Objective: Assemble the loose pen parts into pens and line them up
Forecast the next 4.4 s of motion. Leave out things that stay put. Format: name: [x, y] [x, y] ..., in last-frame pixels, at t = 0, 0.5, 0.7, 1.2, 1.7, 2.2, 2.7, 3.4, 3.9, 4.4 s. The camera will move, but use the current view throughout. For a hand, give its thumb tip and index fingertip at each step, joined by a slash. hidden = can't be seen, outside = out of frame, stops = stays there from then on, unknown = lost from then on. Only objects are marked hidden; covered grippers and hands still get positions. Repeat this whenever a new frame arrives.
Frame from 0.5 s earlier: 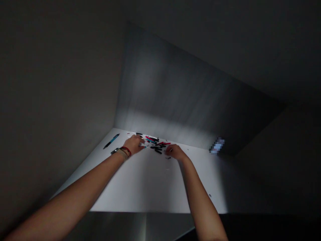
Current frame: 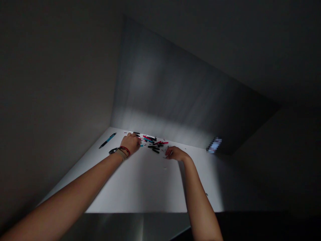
black pen grip section: hidden hidden hidden hidden [154, 154] [153, 147] [151, 146] stops
left hand: [139, 144]/[139, 145] [141, 145]/[142, 145] [140, 146]/[140, 146] [153, 155]/[159, 155] [155, 155]/[156, 155] [156, 147]/[157, 146] stops
right hand: [168, 159]/[166, 156] [165, 153]/[165, 152] [165, 157]/[165, 154] [166, 156]/[165, 155] [162, 147]/[159, 146] [159, 145]/[158, 144] [157, 146]/[156, 145] [158, 143]/[158, 151] [156, 147]/[156, 147] [156, 146]/[155, 148]

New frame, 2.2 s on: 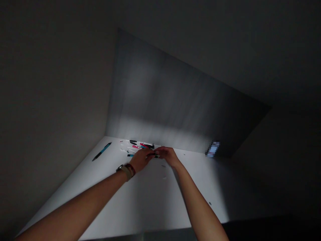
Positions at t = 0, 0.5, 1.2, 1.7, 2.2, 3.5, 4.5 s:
black pen grip section: [151, 155] [148, 154] [150, 155] [149, 155] [148, 154] [144, 154] [137, 149]
left hand: [153, 155]/[155, 154] [153, 154]/[154, 153] [154, 154]/[155, 154] [153, 155]/[154, 154] [152, 154]/[154, 154] [152, 156]/[151, 154] [148, 148]/[147, 145]
right hand: [156, 153]/[156, 151] [155, 154]/[154, 153] [156, 151]/[156, 159] [154, 155]/[154, 154] [154, 153]/[153, 156] [152, 153]/[154, 158] [158, 161]/[160, 161]

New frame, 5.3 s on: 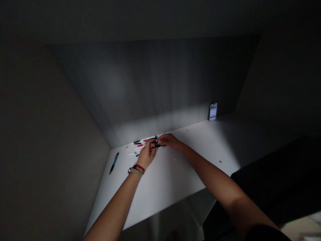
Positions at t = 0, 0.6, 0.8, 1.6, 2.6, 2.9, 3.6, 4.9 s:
thin white ink refill: hidden hidden hidden hidden [158, 151] [158, 151] [161, 135] [158, 138]
left hand: [156, 148]/[154, 140] [154, 146]/[153, 140] [151, 145]/[151, 141] [149, 149]/[151, 144] [152, 152]/[154, 153] [152, 152]/[154, 153] [149, 145]/[151, 144] [156, 146]/[156, 145]
right hand: [158, 142]/[157, 142] [159, 141]/[158, 140] [162, 146]/[161, 146] [164, 148]/[162, 150] [164, 149]/[161, 151] [163, 150]/[160, 151] [160, 140]/[160, 142] [156, 141]/[157, 141]

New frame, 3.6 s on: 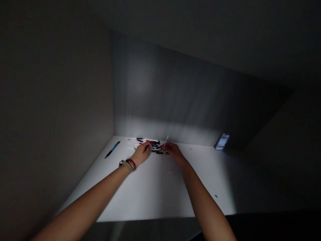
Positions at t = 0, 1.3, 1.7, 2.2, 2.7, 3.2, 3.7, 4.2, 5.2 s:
black pen grip section: [146, 148] [154, 149] [153, 149] [152, 148] [151, 146] [150, 146] [145, 144] [145, 143] [139, 140]
thin white ink refill: [166, 142] [162, 144] [162, 146] [160, 146] [150, 138] [148, 138] [146, 137] [145, 136] [136, 133]
left hand: [151, 147]/[153, 147] [157, 150]/[157, 149] [157, 150]/[157, 149] [156, 148]/[157, 146] [151, 143]/[151, 144] [151, 143]/[149, 144] [148, 141]/[147, 139] [147, 141]/[146, 140] [140, 135]/[139, 137]
right hand: [163, 147]/[161, 149] [160, 146]/[160, 147] [159, 147]/[159, 149] [156, 150]/[157, 148] [156, 152]/[157, 152] [165, 154]/[165, 153] [166, 155]/[165, 153] [160, 152]/[159, 151] [145, 156]/[144, 155]

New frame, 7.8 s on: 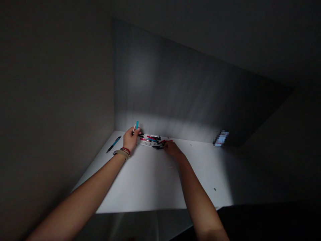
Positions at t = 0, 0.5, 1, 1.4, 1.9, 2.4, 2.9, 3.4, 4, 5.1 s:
teal pen barrel: [137, 127] [138, 127] [150, 138] [141, 136] [131, 133] [133, 137] [136, 138] [146, 140] [148, 142] [151, 138]
black pen grip section: [132, 134] [134, 134] [147, 142] [139, 139] [128, 136] [130, 139] [133, 140] [143, 142] [144, 145] [148, 141]
left hand: [140, 129]/[141, 131] [141, 129]/[141, 132] [153, 140]/[153, 142] unknown
right hand: [166, 148]/[163, 150] [164, 148]/[161, 146] [167, 140]/[164, 140] [173, 136]/[175, 137] [163, 138]/[163, 143] [161, 139]/[161, 144] [159, 140]/[160, 145] [152, 144]/[153, 150] [157, 138]/[158, 144] [165, 138]/[165, 138]

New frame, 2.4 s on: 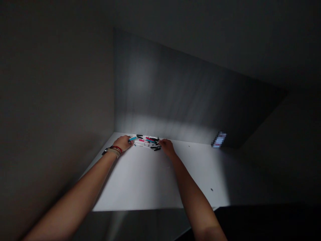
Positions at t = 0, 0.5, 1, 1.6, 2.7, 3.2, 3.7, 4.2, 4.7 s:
teal pen barrel: [132, 139] [135, 140] [145, 141] [147, 144] [150, 139] [150, 142] [150, 143] [147, 139] [151, 143]
black pen grip section: [129, 141] [132, 142] [141, 144] [143, 146] [146, 142] [147, 146] [147, 146] [144, 143] [147, 147]
left hand: [134, 143]/[132, 144] [135, 144]/[132, 144] [148, 144]/[146, 146] [151, 145]/[150, 146] [152, 143]/[152, 144] [154, 145]/[156, 142] [153, 147]/[154, 146] [153, 143]/[150, 145] [153, 145]/[155, 144]
right hand: [160, 141]/[160, 146] [158, 142]/[159, 147] [151, 146]/[152, 151] [156, 139]/[157, 146] [163, 139]/[163, 139] [154, 144]/[154, 137] [152, 142]/[151, 139] [154, 140]/[153, 147] [156, 140]/[154, 141]

